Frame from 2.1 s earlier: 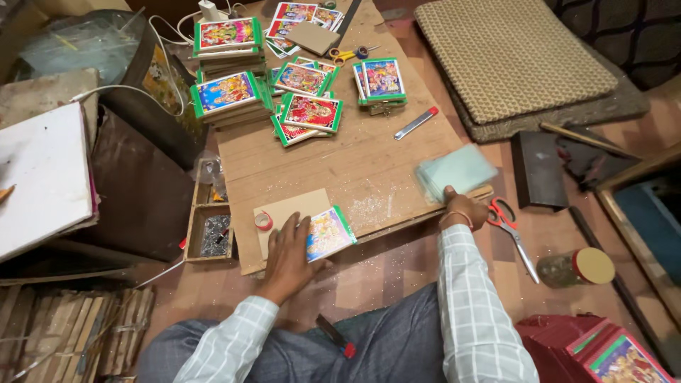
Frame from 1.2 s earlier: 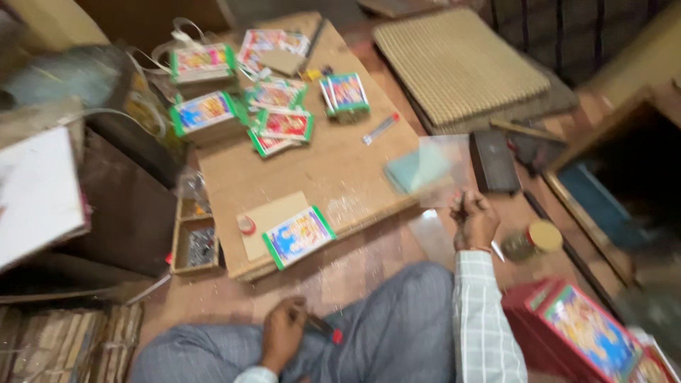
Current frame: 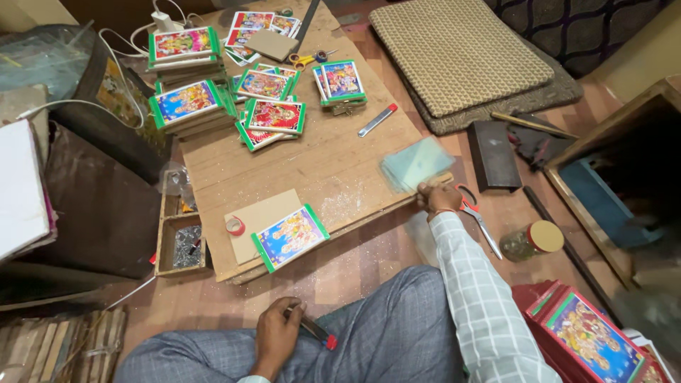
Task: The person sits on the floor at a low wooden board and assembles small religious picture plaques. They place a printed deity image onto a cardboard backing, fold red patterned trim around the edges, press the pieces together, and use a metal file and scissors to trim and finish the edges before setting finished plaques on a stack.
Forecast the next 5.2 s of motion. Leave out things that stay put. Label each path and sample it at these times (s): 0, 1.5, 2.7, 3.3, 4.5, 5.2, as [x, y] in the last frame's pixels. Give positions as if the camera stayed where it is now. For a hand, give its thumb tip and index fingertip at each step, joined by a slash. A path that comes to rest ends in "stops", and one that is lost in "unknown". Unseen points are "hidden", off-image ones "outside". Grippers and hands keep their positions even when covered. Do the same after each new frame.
clear plastic cover sheet: [428, 166] [293, 277] hidden hidden hidden hidden
left hand: [301, 306]/[298, 303] [262, 250]/[290, 228] [287, 255]/[301, 238] [253, 267]/[280, 244] [277, 265]/[293, 244] [266, 272]/[286, 254]
right hand: [421, 181]/[426, 183] [345, 256]/[345, 223] [278, 268]/[283, 220] [275, 282]/[275, 246] [272, 277]/[279, 221] [274, 286]/[275, 242]

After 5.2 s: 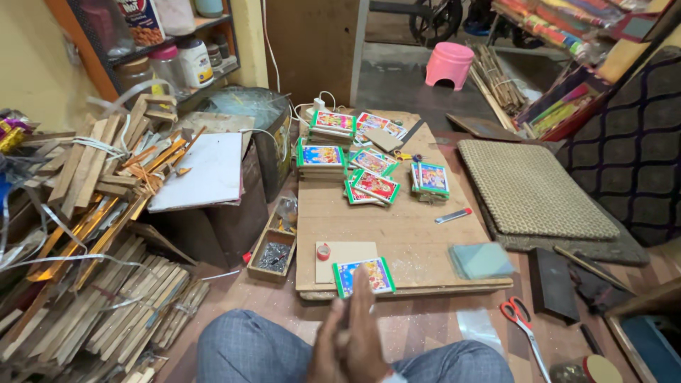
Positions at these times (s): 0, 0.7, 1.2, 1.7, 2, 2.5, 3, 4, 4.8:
red patterned tape roll: [322, 251] [322, 251] [322, 251] [322, 251] [322, 251] [322, 251] [322, 251] [348, 307] [347, 318]
clear plastic cover sheet: hidden [368, 305] [366, 292] [357, 286] [355, 286] [352, 282] [352, 281] hidden hidden
left hand: [334, 308]/[353, 300] [347, 320]/[333, 293] [344, 306]/[338, 290] [333, 306]/[335, 293] [333, 304]/[333, 293] [331, 303]/[331, 299] [332, 294]/[327, 284] [344, 316]/[346, 316] [353, 330]/[350, 329]
right hand: [347, 317]/[360, 279] [398, 296]/[397, 288] [394, 295]/[400, 285] [384, 304]/[385, 292] [382, 303]/[382, 292] [379, 298]/[378, 291] [379, 298]/[377, 289] [379, 306]/[374, 300] [366, 320]/[363, 319]

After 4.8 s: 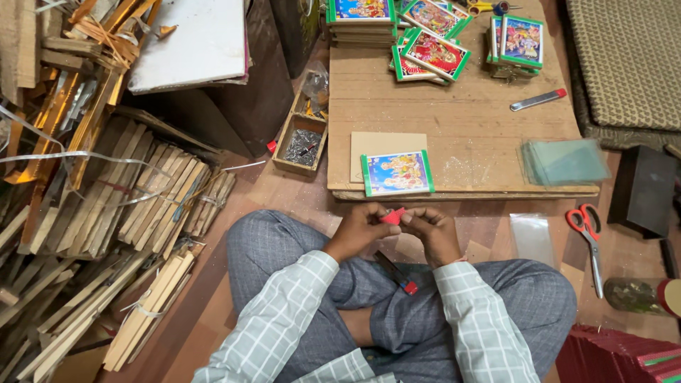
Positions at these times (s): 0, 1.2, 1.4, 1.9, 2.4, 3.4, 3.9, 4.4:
red patterned tape roll: [389, 218] [351, 206] [351, 206] [352, 209] [353, 210] [357, 211] hidden hidden
left hand: [394, 225]/[389, 224] [369, 205]/[363, 204] [369, 204]/[364, 204] [369, 207]/[366, 207] [371, 209]/[367, 208] [371, 208]/[368, 210] [374, 204]/[373, 212] [379, 202]/[378, 208]
right hand: [408, 216]/[405, 214] [437, 199]/[438, 203] [437, 200]/[438, 203] [437, 198]/[438, 202] [438, 198]/[440, 202] [440, 198]/[441, 195] [419, 210]/[416, 192] [429, 210]/[426, 191]

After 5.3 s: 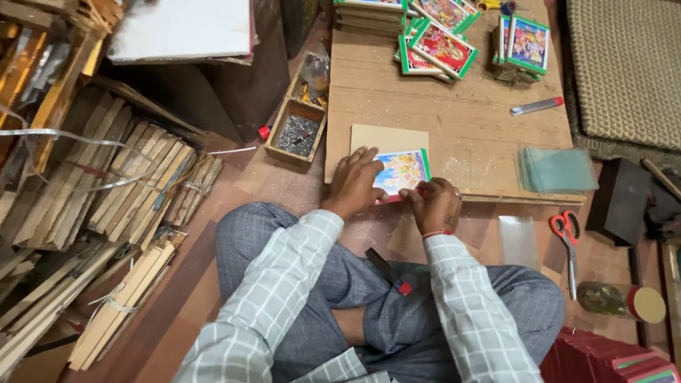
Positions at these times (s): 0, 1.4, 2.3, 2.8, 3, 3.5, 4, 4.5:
green-edged blue deity picture plaque: [399, 173] [393, 175] [401, 161] [392, 169] [383, 171] [383, 172] [389, 167] [383, 166]
red patterned tape roll: hidden [440, 180] [440, 180] [440, 180] [440, 180] [440, 180] [432, 176] [424, 174]
left hand: [384, 195]/[380, 167] [365, 204]/[382, 170] [391, 177]/[364, 138] [376, 151]/[375, 156] [373, 152]/[373, 158] [368, 166]/[382, 151] [400, 173]/[420, 160] [417, 172]/[419, 165]
right hand: [404, 191]/[422, 186] [430, 195]/[417, 174] [418, 191]/[423, 187] [406, 176]/[408, 149] [396, 180]/[388, 159] [392, 166]/[387, 155] [444, 172]/[438, 170] [438, 173]/[442, 167]

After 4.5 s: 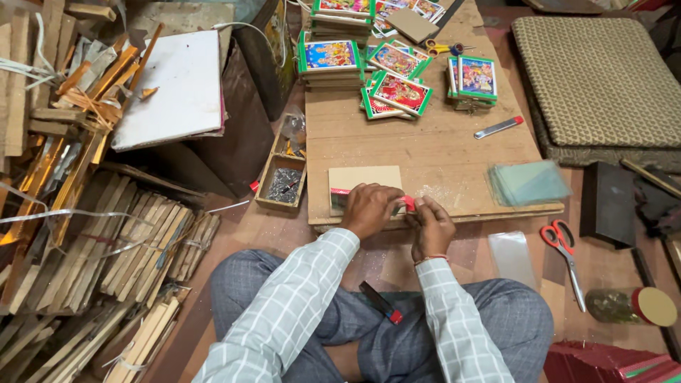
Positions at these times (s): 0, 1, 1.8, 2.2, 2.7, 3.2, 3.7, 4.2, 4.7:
green-edged blue deity picture plaque: [367, 202] [368, 204] [371, 198] [395, 207] [387, 208] stops
red patterned tape roll: [409, 204] [409, 215] [406, 240] [405, 251] [395, 253] [392, 251] [378, 250] [345, 239] [354, 241]
left hand: [398, 203]/[400, 196] [398, 203]/[401, 198] [336, 184]/[346, 183] [369, 221]/[362, 222] [385, 240]/[384, 237] [399, 283]/[395, 254] [386, 258]/[379, 258] [361, 242]/[344, 238] [364, 240]/[362, 237]
right hand: [421, 201]/[426, 195] [414, 200]/[431, 189] [397, 199]/[395, 193] [411, 222]/[408, 221] [402, 225]/[400, 226] [400, 224]/[400, 226] [397, 222]/[399, 227] [402, 224]/[401, 227] [407, 243]/[411, 238]

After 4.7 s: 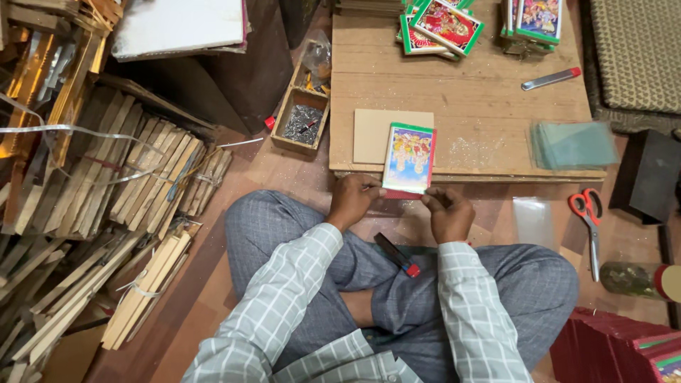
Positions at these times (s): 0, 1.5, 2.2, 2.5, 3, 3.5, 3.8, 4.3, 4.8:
green-edged blue deity picture plaque: [409, 160] [404, 158] [410, 161] [417, 149] [416, 150] [418, 148] [410, 144] [409, 143] [404, 139]
red patterned tape roll: [372, 190] hidden [391, 204] [436, 194] [442, 175] [448, 156] [445, 154] [445, 151] [451, 147]
left hand: [383, 190]/[380, 187] [385, 193]/[388, 195] [394, 198]/[396, 200] [403, 169]/[392, 142] [421, 140]/[416, 137] [424, 132]/[418, 133] [403, 127]/[397, 127] [397, 123]/[398, 124] [399, 116]/[399, 121]
right hand: [426, 198]/[431, 192] [400, 190]/[433, 177] [408, 187]/[408, 187] [436, 176]/[438, 169] [427, 148]/[433, 150] [438, 133]/[439, 137] [435, 130]/[436, 136] [438, 127]/[437, 132] [411, 145]/[407, 124]

